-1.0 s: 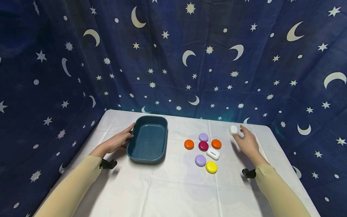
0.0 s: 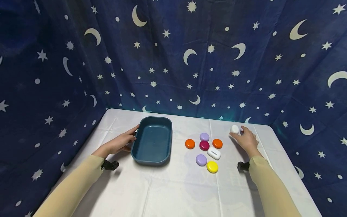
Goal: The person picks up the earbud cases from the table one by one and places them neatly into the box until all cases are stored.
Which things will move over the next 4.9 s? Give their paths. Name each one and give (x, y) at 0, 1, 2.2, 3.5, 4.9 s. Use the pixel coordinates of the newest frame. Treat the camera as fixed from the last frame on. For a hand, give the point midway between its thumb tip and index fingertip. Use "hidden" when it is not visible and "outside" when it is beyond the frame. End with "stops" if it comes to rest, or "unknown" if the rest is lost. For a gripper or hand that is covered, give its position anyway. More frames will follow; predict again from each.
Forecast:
white oval earbud case: (235, 130) (235, 131) (236, 132) (195, 123) (160, 138)
right hand: (239, 131) (240, 131) (239, 132) (196, 124) (161, 140)

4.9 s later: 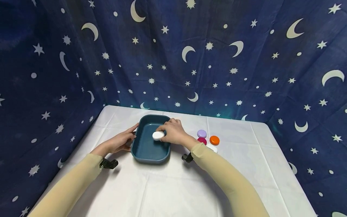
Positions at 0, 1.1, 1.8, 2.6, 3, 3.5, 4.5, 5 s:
right hand: (159, 137) (185, 121) (211, 128) (218, 137) (218, 139) stops

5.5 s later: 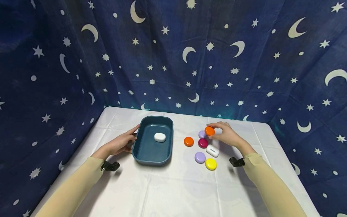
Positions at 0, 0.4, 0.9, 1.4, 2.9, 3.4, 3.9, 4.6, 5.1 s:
orange round earbud case: (210, 131) (194, 130) (177, 133) (165, 136) (161, 147) stops
right hand: (210, 132) (194, 131) (177, 134) (164, 138) (177, 131) (192, 129) (207, 141) (214, 150) (215, 151)

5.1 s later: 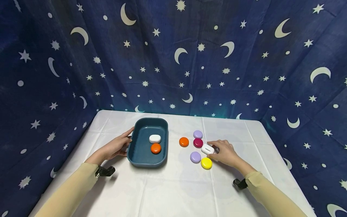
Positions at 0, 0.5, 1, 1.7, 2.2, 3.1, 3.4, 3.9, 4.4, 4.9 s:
white rectangular earbud case with dark marking: (208, 149) (211, 149) (211, 149) (211, 149) (211, 146) (185, 133) (174, 132) (160, 133) (148, 139) (146, 145)
right hand: (209, 150) (212, 150) (212, 151) (212, 150) (211, 148) (186, 134) (175, 134) (160, 135) (148, 141) (145, 142)

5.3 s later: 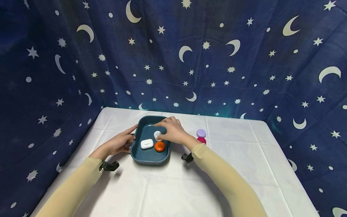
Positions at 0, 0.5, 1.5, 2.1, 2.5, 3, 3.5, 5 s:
yellow round earbud case: (209, 163) (209, 163) (209, 163) (209, 163) (209, 163) (209, 163) (209, 162) (211, 150)
right hand: (156, 133) (172, 126) (202, 128) (210, 149) (209, 158) (208, 164) (208, 164) (210, 153)

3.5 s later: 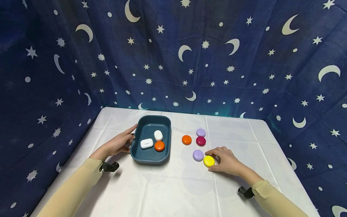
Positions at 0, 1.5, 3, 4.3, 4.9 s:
yellow round earbud case: (209, 161) (211, 149) (155, 129) (145, 135) (145, 135)
right hand: (208, 163) (210, 152) (155, 131) (163, 128) (189, 123)

